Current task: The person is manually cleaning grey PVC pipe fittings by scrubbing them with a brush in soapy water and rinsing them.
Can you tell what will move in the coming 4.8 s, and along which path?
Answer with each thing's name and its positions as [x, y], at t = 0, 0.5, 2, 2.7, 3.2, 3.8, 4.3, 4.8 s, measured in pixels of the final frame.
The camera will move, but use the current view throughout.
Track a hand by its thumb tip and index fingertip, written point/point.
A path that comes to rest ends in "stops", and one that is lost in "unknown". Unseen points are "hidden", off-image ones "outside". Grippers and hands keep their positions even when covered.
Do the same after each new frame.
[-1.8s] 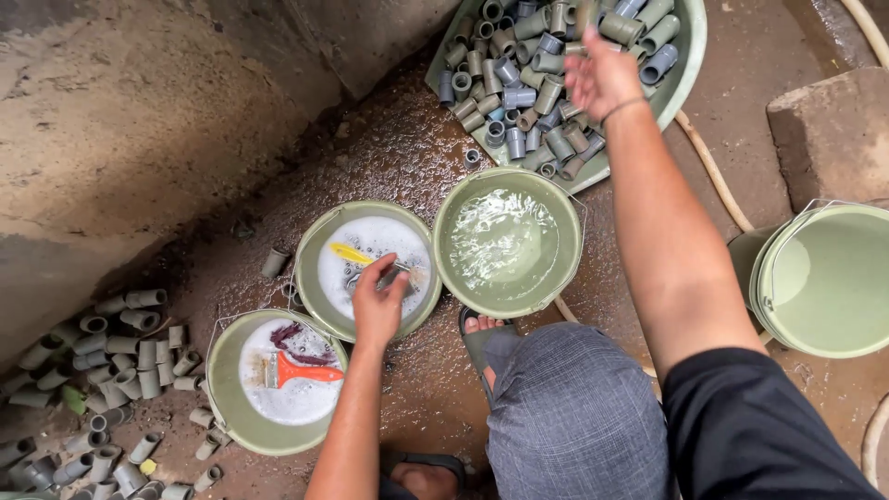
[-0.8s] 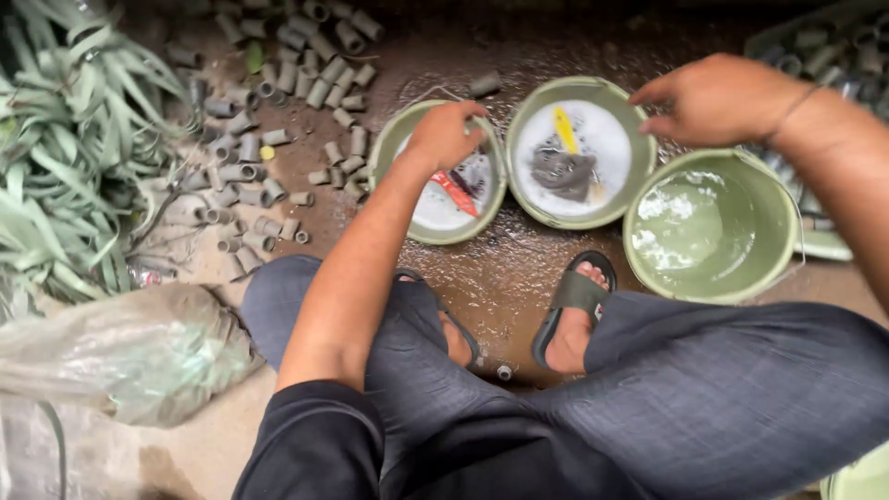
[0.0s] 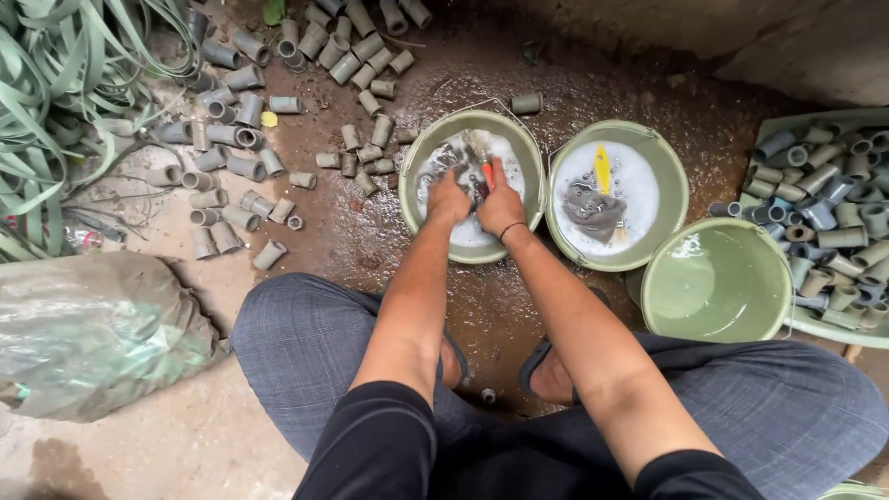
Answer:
blue-grey PVC pipe fitting: hidden [462, 186] [485, 180] [487, 180] [483, 170] [487, 164] [498, 153] [498, 154]
orange-handled paintbrush: [486, 169] [494, 185] [572, 202] [571, 187] [567, 184] [586, 180] [594, 185] [608, 183]
left hand: [469, 197]/[460, 179] [480, 198]/[475, 201] [480, 198]/[488, 170] [481, 195]/[490, 172] [484, 190]/[487, 165] [495, 185]/[492, 155] [498, 171]/[498, 126] [510, 172]/[500, 134]
right hand: [479, 212]/[494, 159] [507, 201]/[505, 174] [566, 201]/[575, 185] [574, 190]/[582, 181] [567, 187]/[574, 179] [588, 182]/[596, 175] [592, 180]/[597, 176] [600, 175]/[607, 174]

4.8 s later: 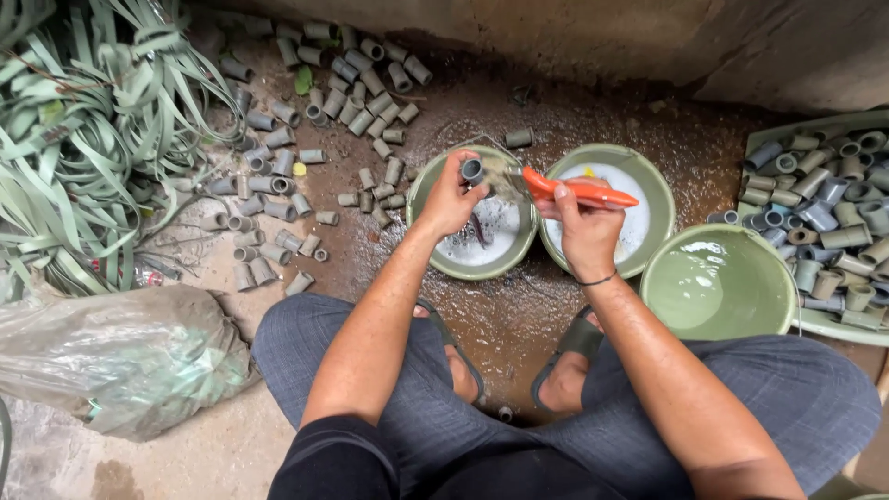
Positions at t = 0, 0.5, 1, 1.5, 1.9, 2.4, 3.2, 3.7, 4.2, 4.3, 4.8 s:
blue-grey PVC pipe fitting: [472, 172] [479, 190] [488, 191] [484, 191] [481, 181] [485, 177] [486, 179] stops
orange-handled paintbrush: [556, 189] [544, 196] [541, 192] [539, 194] [555, 192] [546, 196] [561, 190] [539, 188] [537, 199] [546, 190] [547, 191]
left hand: [484, 188]/[473, 154] [496, 208]/[482, 174] [495, 219]/[481, 153] [492, 216]/[487, 159] [491, 212]/[481, 155] [495, 206]/[479, 153] [489, 211]/[476, 156] [488, 212]/[485, 161] [494, 211]/[486, 152] [491, 216]/[483, 159] [494, 218]/[486, 162]
right hand: [557, 184]/[565, 183] [528, 198]/[540, 184] [531, 199]/[529, 190] [528, 204]/[529, 194] [539, 197]/[542, 189] [527, 202]/[532, 191] [543, 193]/[546, 183] [529, 196]/[527, 190] [523, 205]/[522, 202] [535, 197]/[535, 193] [534, 196]/[534, 190]

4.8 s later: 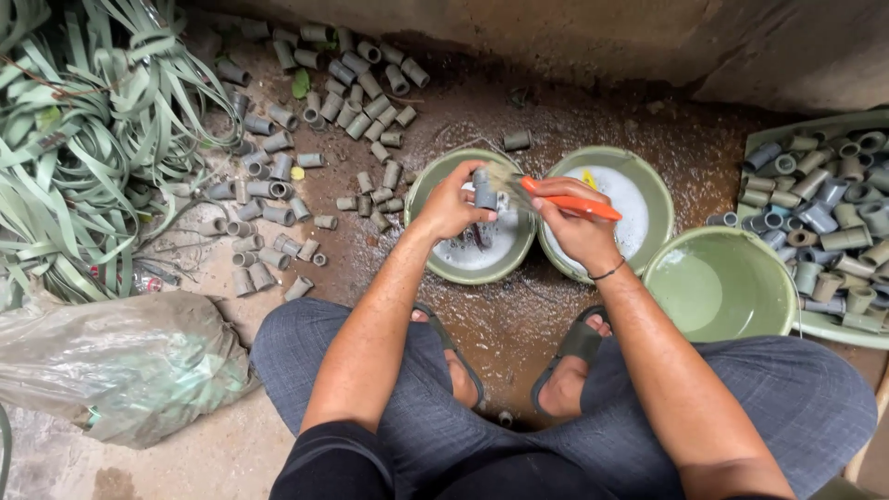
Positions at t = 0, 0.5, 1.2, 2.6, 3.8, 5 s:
left hand: [494, 222]/[485, 166] [494, 216]/[483, 156] [504, 220]/[490, 161] [484, 212]/[484, 157] [484, 197]/[477, 154] [459, 157]/[467, 155]

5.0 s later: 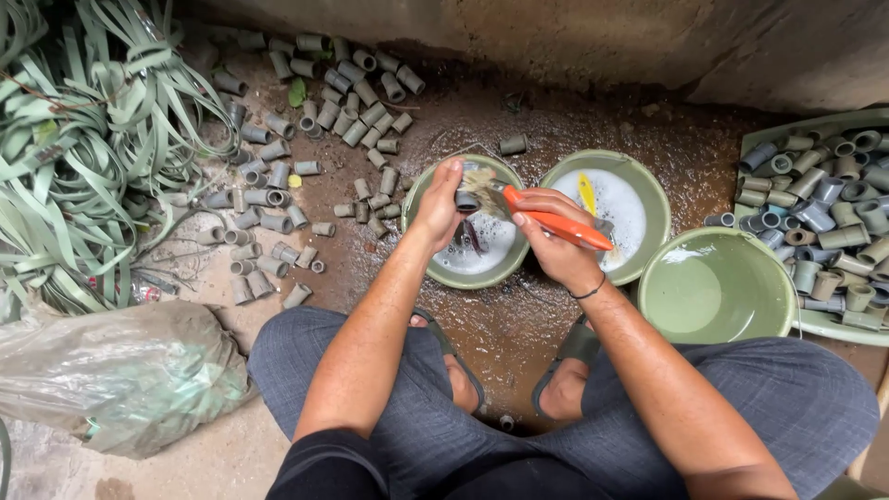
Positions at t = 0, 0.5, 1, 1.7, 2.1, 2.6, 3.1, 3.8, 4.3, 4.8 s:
orange-handled paintbrush: [529, 210] [541, 201] [528, 207] [521, 215] [533, 204] [521, 207] [537, 202] [532, 211] [537, 208] [572, 191]
left hand: [455, 166]/[463, 163] [459, 171]/[473, 174] [467, 163]/[477, 166] [462, 162]/[472, 168] [457, 160]/[472, 175] [459, 161]/[476, 175] [458, 164]/[472, 187] [452, 165]/[461, 170] [463, 171]/[481, 158] [501, 212]/[485, 171]
right hand: [514, 214]/[517, 204] [527, 206]/[525, 199] [514, 211]/[513, 205] [507, 218]/[506, 214] [521, 207]/[519, 203] [508, 211]/[506, 205] [525, 205]/[523, 201] [520, 213]/[516, 211] [526, 210]/[523, 208] [557, 194]/[565, 186]

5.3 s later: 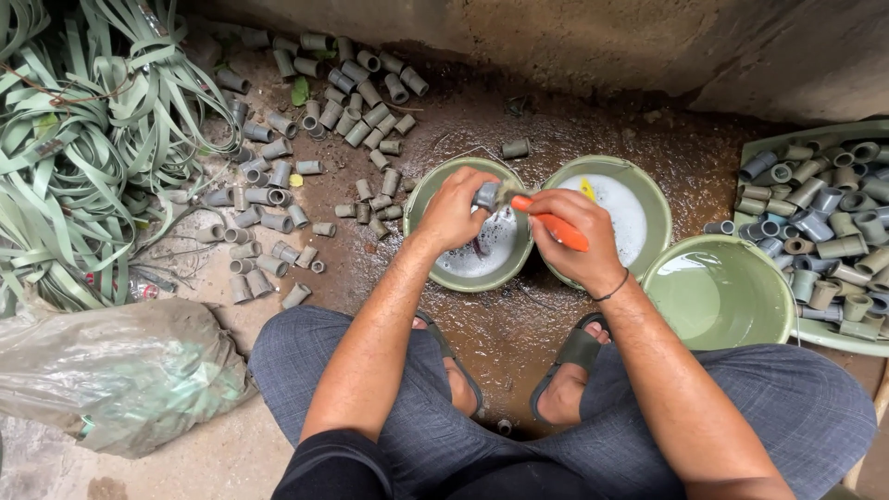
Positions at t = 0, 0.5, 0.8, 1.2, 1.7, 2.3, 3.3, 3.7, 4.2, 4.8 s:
blue-grey PVC pipe fitting: [486, 196] [486, 196] [487, 196] [489, 201] [480, 194] [491, 204] [491, 211] [500, 209] [501, 206] [491, 201]
orange-handled paintbrush: [536, 212] [548, 212] [554, 211] [551, 214] [569, 199] [551, 209] [530, 224] stops
left hand: [484, 216]/[495, 185] [497, 223]/[496, 184] [502, 221]/[503, 183] [495, 191]/[500, 179] [497, 207]/[489, 171] [493, 226]/[501, 188] [481, 225]/[490, 200] [480, 223]/[508, 194] [503, 238]/[508, 182] [478, 213]/[491, 189]
right hand: [532, 219]/[527, 213] [540, 219]/[536, 216] [543, 217]/[541, 213] [544, 219]/[537, 217] [563, 204]/[557, 201] [544, 214]/[536, 210] [529, 232]/[521, 227] stops

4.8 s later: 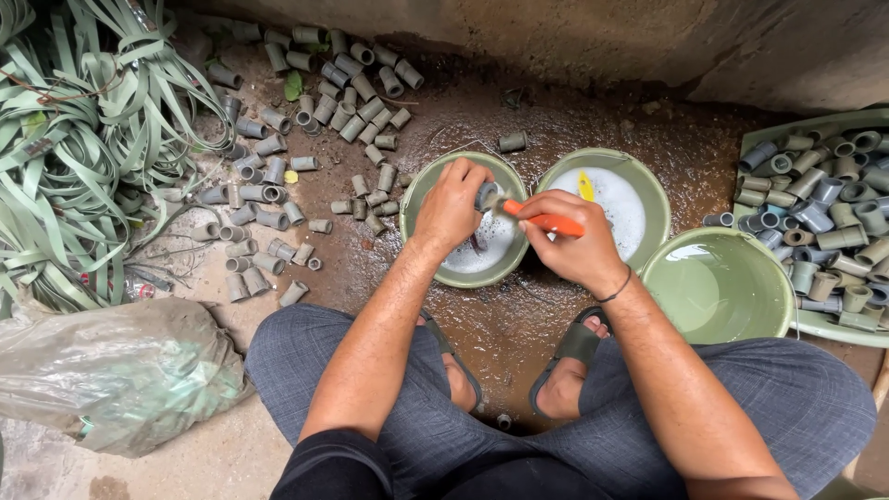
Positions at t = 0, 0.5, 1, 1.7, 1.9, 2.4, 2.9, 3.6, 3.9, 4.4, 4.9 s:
blue-grey PVC pipe fitting: [486, 196] [486, 191] [461, 227] [456, 190] [461, 184] [493, 183] [520, 189] [569, 185] stops
orange-handled paintbrush: [529, 214] [536, 212] [493, 213] [487, 195] [480, 200] [474, 209] [468, 218] stops
grey scouring cloth: hidden hidden [580, 230] [580, 230] [580, 230] [570, 220] [596, 202] [588, 211] [589, 208] [598, 205] [608, 206]
left hand: [473, 208]/[487, 184] [475, 209]/[489, 179] [464, 238]/[456, 228] [466, 202]/[457, 176] [464, 194]/[463, 164] [495, 189]/[496, 164] [534, 200]/[518, 174] [568, 172]/[563, 187] [561, 174]/[558, 184] [570, 183]/[564, 181] [572, 189]/[556, 177]
right hand: [524, 223]/[516, 218] [528, 220]/[519, 213] [488, 214]/[487, 209] [479, 197]/[480, 189] [470, 200]/[472, 202] [557, 236]/[560, 212] [594, 187]/[592, 192] [584, 207]/[584, 196] [589, 207]/[577, 191] [590, 202]/[597, 190] [591, 210]/[602, 182]

